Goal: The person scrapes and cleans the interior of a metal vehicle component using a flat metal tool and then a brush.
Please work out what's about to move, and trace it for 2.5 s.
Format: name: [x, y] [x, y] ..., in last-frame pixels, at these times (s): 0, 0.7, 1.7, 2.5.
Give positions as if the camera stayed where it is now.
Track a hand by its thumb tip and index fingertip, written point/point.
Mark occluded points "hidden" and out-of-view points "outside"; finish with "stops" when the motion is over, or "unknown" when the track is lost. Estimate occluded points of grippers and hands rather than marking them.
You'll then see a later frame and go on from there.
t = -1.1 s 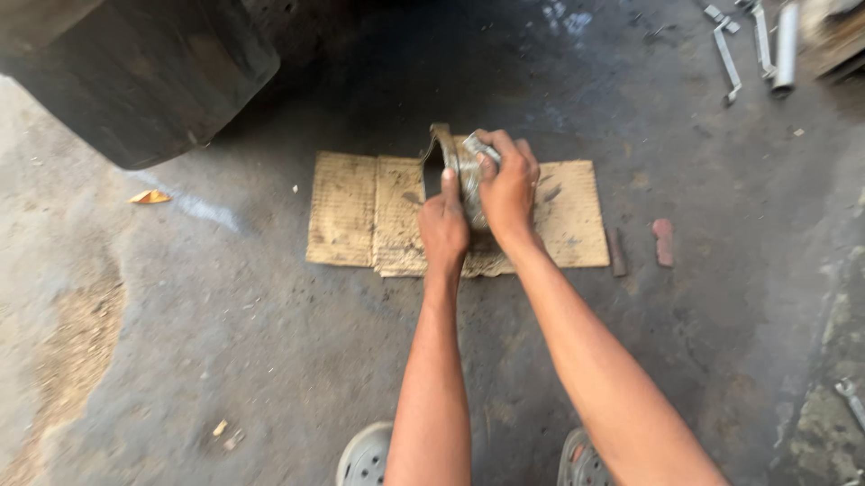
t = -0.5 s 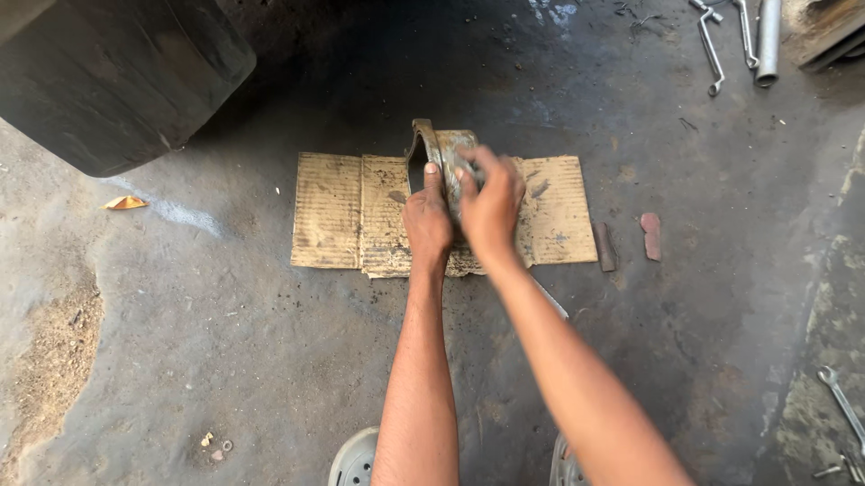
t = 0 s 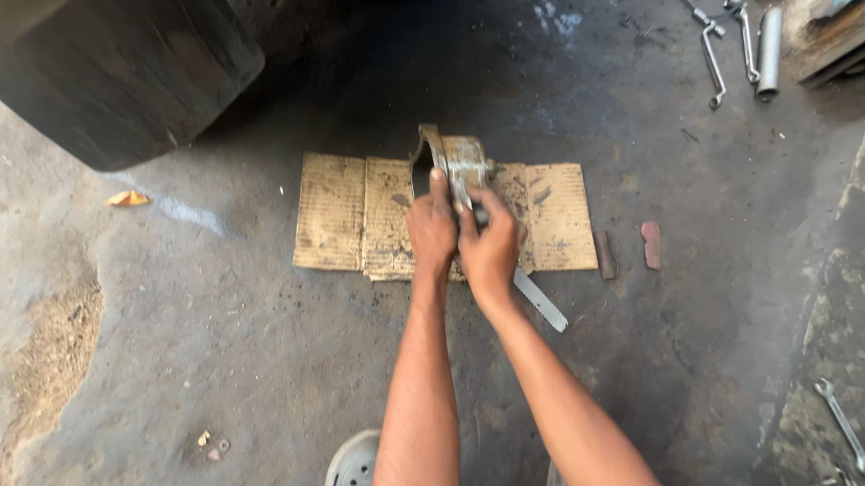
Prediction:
small metal scrubbing brush: [472, 205] [474, 194] [472, 201] [454, 154]
right hand: [463, 191]/[470, 173] [465, 187]/[468, 169] [462, 192]/[462, 176] [449, 159]/[454, 146]

